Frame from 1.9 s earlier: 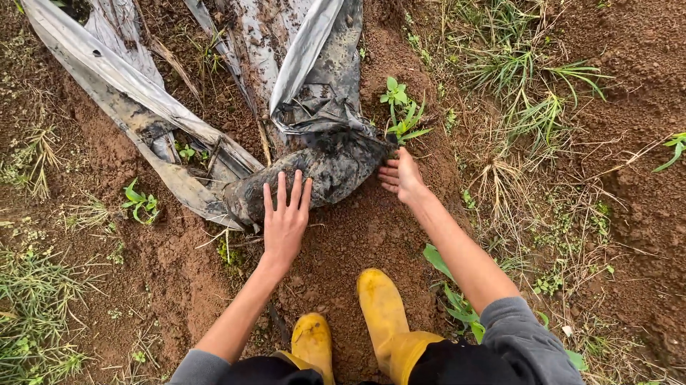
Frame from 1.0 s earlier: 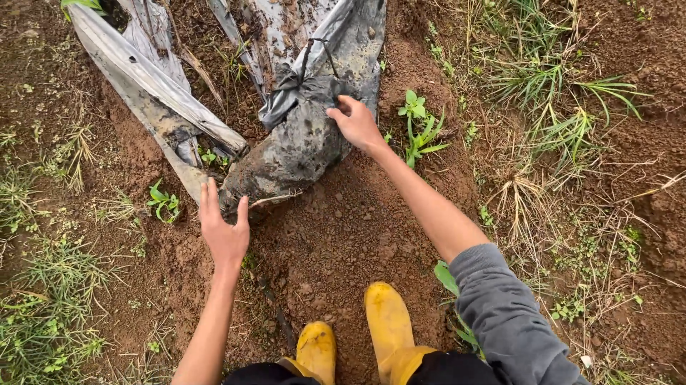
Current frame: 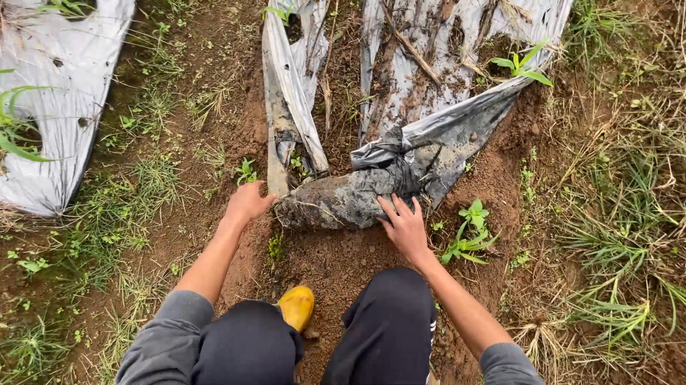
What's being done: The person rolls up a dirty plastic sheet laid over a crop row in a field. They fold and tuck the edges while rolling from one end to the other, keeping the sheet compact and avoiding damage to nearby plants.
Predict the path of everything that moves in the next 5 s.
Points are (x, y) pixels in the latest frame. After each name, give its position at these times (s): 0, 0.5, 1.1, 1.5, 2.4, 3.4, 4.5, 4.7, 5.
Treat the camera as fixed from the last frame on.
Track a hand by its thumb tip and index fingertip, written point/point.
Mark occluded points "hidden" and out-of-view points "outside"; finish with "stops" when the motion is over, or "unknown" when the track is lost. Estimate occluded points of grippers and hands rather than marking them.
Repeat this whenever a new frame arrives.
dirty silver plastic mulch sheet: (354, 190) (351, 192) (361, 194) (365, 192) (348, 178) (351, 192) (353, 181) (352, 173) (359, 168)
left hand: (278, 199)/(265, 188) (266, 174)/(257, 168) (275, 107)/(267, 121) (279, 85)/(273, 100) (286, 67)/(292, 89) (296, 146)/(291, 148) (305, 111)/(309, 118) (313, 100)/(320, 103) (351, 103)/(355, 111)
right hand: (378, 219)/(378, 198) (394, 229)/(402, 200) (417, 225)/(423, 218) (401, 188)/(405, 183) (394, 181)/(395, 179) (389, 183)/(393, 183) (393, 184)/(399, 183) stops

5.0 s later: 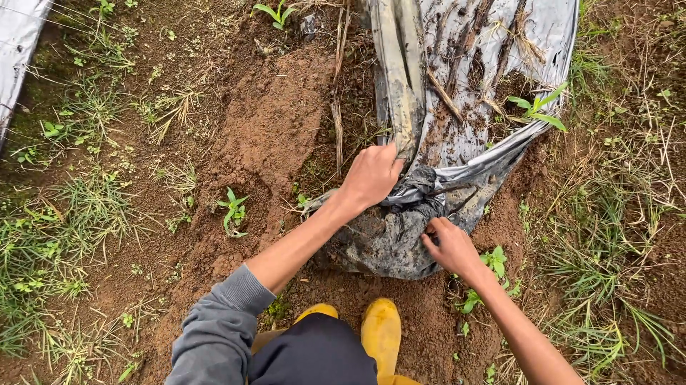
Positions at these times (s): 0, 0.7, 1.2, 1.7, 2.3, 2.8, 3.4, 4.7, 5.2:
dirty silver plastic mulch sheet: (391, 227) (388, 221) (396, 218) (404, 188) (423, 149) (436, 126) (428, 97) (459, 52) (464, 52)
left hand: (396, 160)/(398, 167) (424, 200)/(419, 183) (361, 281)/(376, 228) (377, 202)/(393, 159) (383, 184)/(421, 159) (399, 139)/(429, 118) (369, 110)/(343, 106) (435, 91)/(475, 55) (431, 64)/(473, 52)
right hand: (424, 239)/(428, 235) (422, 239)/(428, 233) (400, 270)/(409, 226) (424, 201)/(431, 175) (445, 138)/(456, 123) (436, 176)/(449, 140) (470, 132)/(455, 104) (542, 130)/(539, 146) (548, 109)/(549, 129)

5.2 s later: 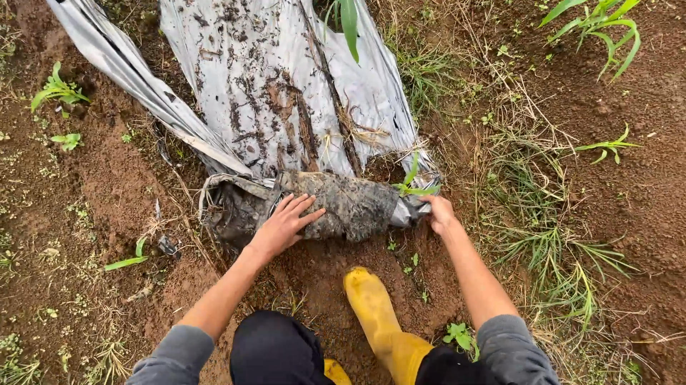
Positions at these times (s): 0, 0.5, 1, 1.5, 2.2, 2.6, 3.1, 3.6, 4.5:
dirty silver plastic mulch sheet: (316, 198) (311, 196) (284, 209) (278, 210) (274, 209) (274, 212) (289, 201) (281, 201) (284, 205)
long dark dried stalk: (238, 334) (238, 334) (238, 334) (238, 334) (243, 322) (154, 253) (258, 178) (311, 85) (311, 85)
thin light-brown stick: hidden hidden (203, 251) (203, 251) (203, 251) (203, 251) (193, 218) (182, 185) (200, 173)
left hand: (296, 239)/(323, 212) (304, 234)/(322, 210) (302, 242)/(320, 217) (283, 261)/(284, 241) (233, 300)/(230, 307) (178, 275)/(179, 286) (257, 132)/(230, 148) (177, 190)/(178, 188) (181, 158)/(179, 159)
right hand: (416, 196)/(429, 195) (451, 141)/(451, 134) (288, 161)/(293, 172) (286, 241)/(291, 205) (290, 245)/(292, 206) (293, 242)/(292, 204) (295, 238)/(296, 198) (297, 235)/(296, 201) (301, 233)/(299, 199)

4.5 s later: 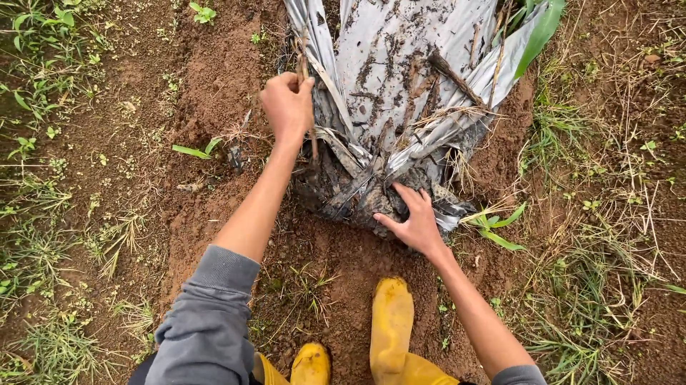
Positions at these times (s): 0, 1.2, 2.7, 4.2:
dirty silver plastic mulch sheet: (375, 182) (372, 177) (393, 181) (387, 158)
thin light-brown stick: (309, 107) (404, 90) stops
left hand: (311, 82)/(308, 83) (278, 79)/(290, 84) (418, 153)/(422, 125) (561, 113)/(577, 110)
right hand: (377, 218)/(391, 184) (375, 214)/(389, 183) (473, 163)/(473, 153) (578, 52)/(577, 64)

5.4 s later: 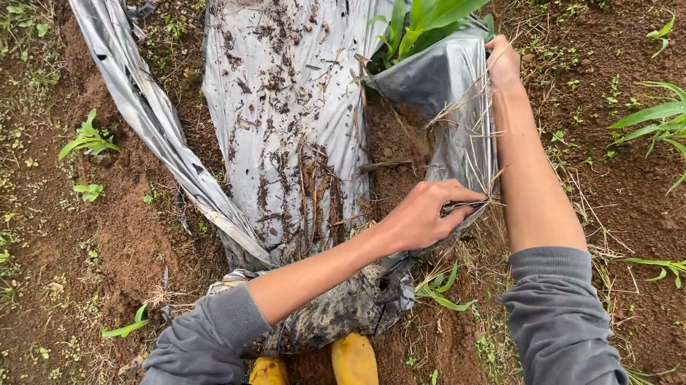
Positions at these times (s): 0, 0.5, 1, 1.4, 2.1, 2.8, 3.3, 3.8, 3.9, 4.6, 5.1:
dirty silver plastic mulch sheet: (322, 289) (295, 298) (290, 287) (295, 295) (294, 295) (302, 296) (312, 263) (307, 254) (307, 254) (301, 255) (302, 262)
long dark dried stalk: (388, 165) (388, 165) (388, 165) (388, 165) (388, 165) (388, 165) (388, 165) (385, 172) (381, 171) (317, 118) (249, 220)
left hand: (464, 210)/(485, 195) (421, 169)/(439, 148) (224, 172)/(227, 148) (190, 218)/(188, 201) (323, 344)/(321, 286) (279, 336)/(311, 309) (274, 303)/(289, 254) (275, 277)/(282, 233) (276, 276)/(282, 232) (277, 277)/(282, 235) (276, 280)/(265, 242)

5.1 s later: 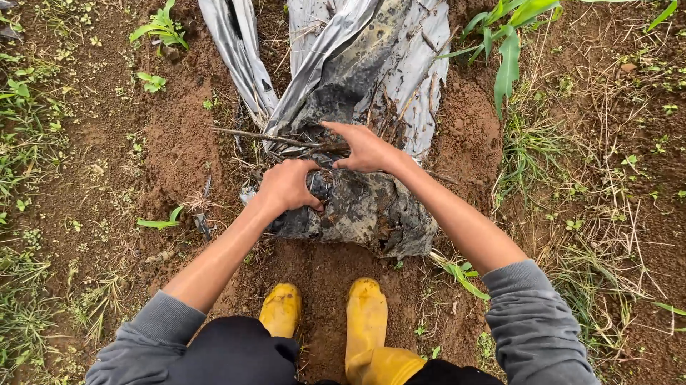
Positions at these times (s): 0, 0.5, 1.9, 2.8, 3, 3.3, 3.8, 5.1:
dirty silver plastic mulch sheet: (348, 203) (348, 188) (359, 85) (341, 82) (343, 84) (346, 83) (366, 66) (351, 14)
long dark dried stalk: (311, 145) (336, 139) hidden hidden hidden hidden hidden hidden
short dry twig: hidden hidden (281, 152) (278, 151) (277, 150) (288, 131) hidden hidden
left hand: (320, 212)/(317, 174) (319, 178)/(313, 149) (325, 106)/(335, 59) (291, 165)/(288, 168) (285, 169)/(279, 169) (284, 152)/(281, 146) (378, 28)/(377, 2) (297, 45)/(304, 7)
right hand: (336, 166)/(326, 126) (360, 248)/(353, 192) (366, 163)/(361, 125) (368, 126)/(355, 89) (368, 126)/(355, 89) (373, 128)/(359, 91) (377, 123)/(363, 82) (443, 46)/(445, 35)

